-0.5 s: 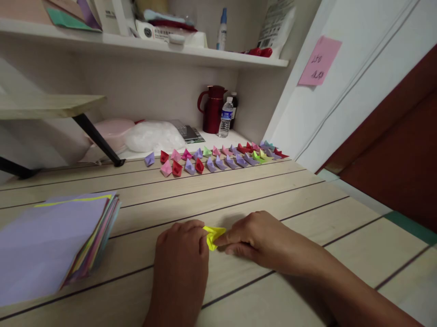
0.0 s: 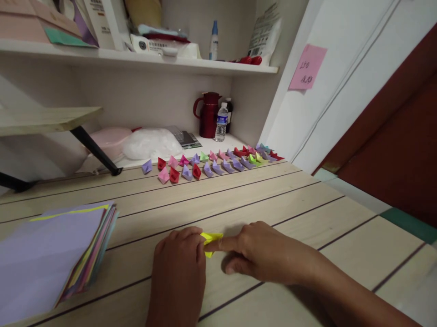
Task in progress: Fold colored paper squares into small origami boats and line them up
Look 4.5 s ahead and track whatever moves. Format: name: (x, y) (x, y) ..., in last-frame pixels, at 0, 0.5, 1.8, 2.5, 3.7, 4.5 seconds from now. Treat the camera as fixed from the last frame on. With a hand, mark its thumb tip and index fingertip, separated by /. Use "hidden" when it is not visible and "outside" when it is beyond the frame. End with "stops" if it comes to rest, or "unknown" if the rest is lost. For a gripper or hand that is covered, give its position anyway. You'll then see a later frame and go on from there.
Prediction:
left hand: (196, 244)/(208, 243) (198, 244)/(209, 244) (202, 246)/(207, 248) (204, 238)/(210, 233) (202, 235)/(204, 238) (201, 242)/(206, 241)
right hand: (229, 271)/(207, 255) (230, 272)/(208, 255) (227, 253)/(218, 236) (213, 253)/(203, 215) (216, 251)/(205, 229) (217, 239)/(214, 243)

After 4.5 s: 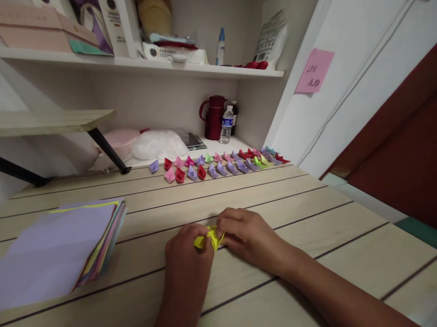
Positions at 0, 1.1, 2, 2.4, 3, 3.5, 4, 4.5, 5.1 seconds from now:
yellow origami paper boat: (212, 238) (210, 236) (217, 232) (212, 232) (210, 239) (210, 262) (213, 261) (219, 256) (216, 254)
left hand: (205, 239)/(210, 239) (202, 243)/(208, 239) (206, 238)/(211, 241) (204, 234)/(204, 211) (214, 240)/(211, 214) (185, 263)/(170, 229) (216, 326)/(222, 276) (211, 326)/(221, 275) (207, 320)/(219, 271)
right hand: (221, 238)/(218, 241) (216, 237)/(216, 237) (213, 241)/(218, 237) (214, 241)/(217, 236) (213, 237)/(215, 240) (215, 253)/(219, 260) (219, 252)/(219, 256) (239, 250)/(216, 225) outside/(216, 269)

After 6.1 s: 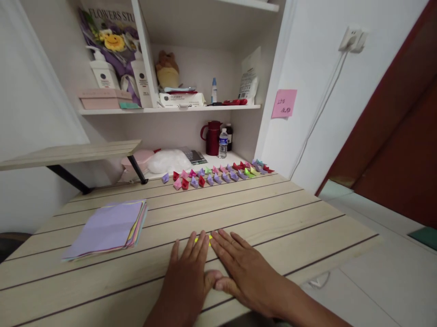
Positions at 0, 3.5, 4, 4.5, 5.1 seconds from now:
yellow origami paper boat: (207, 238) outside outside outside outside
right hand: (215, 286)/(210, 243) outside outside/(223, 325) outside outside/(238, 308)

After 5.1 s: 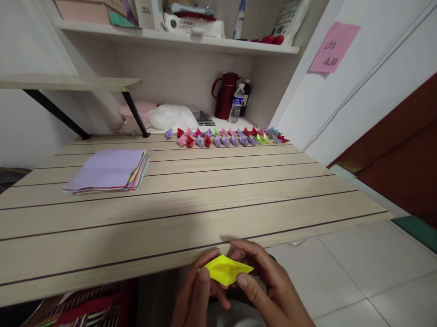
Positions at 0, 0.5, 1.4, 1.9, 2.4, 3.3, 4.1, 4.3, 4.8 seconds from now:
yellow origami paper boat: (225, 269) (223, 243) (207, 211) (207, 218) (209, 218) (209, 220) (207, 219) (215, 199) (217, 169)
left hand: (204, 267)/(217, 255) (201, 243)/(211, 230) (186, 213)/(192, 200) (190, 222)/(198, 219) (196, 222)/(200, 227) (195, 223)/(200, 225) (191, 224)/(199, 203) (180, 214)/(181, 187) (198, 184)/(207, 187)
right hand: (241, 278)/(233, 246) (235, 246)/(227, 232) (227, 217)/(218, 206) (227, 213)/(223, 221) (227, 215)/(221, 219) (227, 219)/(223, 224) (227, 219)/(224, 224) (237, 201)/(232, 205) (232, 171)/(226, 172)

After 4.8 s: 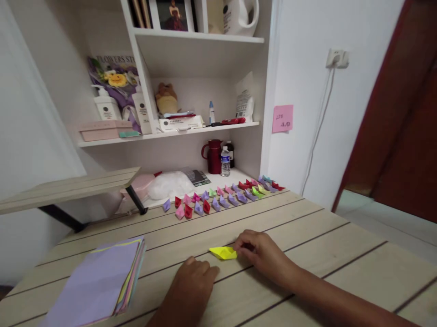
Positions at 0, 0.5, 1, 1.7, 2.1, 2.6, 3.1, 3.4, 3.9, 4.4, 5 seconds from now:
yellow origami paper boat: (224, 253) (226, 253) (222, 260) (222, 265) (224, 269) (225, 266) (227, 273) (226, 274) (224, 276) (229, 266) (190, 233)
left hand: (207, 281)/(217, 282) (207, 272)/(214, 273) (204, 264)/(211, 261) (204, 264)/(213, 253) (202, 269)/(216, 260) (201, 264)/(213, 259) (200, 261)/(208, 250) (203, 262)/(209, 249) (199, 259)/(205, 248) (200, 260)/(207, 251) (196, 267)/(208, 268)
right hand: (242, 252)/(235, 255) (241, 261)/(233, 252) (237, 257)/(236, 265) (236, 267)/(233, 271) (235, 267)/(234, 270) (237, 267)/(229, 258) (248, 262)/(230, 255) (240, 271)/(230, 257) (240, 293)/(229, 276) (238, 282)/(236, 283) (197, 227)/(200, 231)

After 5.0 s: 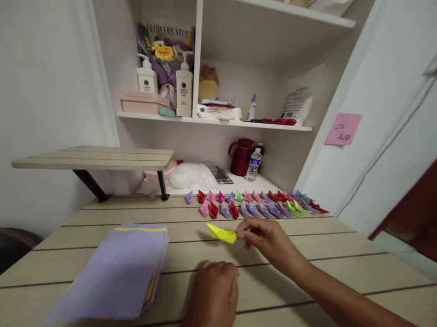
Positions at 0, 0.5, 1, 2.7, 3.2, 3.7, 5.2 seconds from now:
yellow origami paper boat: (223, 234) (188, 205) (194, 209) stops
right hand: (238, 232)/(239, 238) (195, 205)/(194, 208) (200, 214)/(201, 216) (179, 196)/(177, 191) unknown

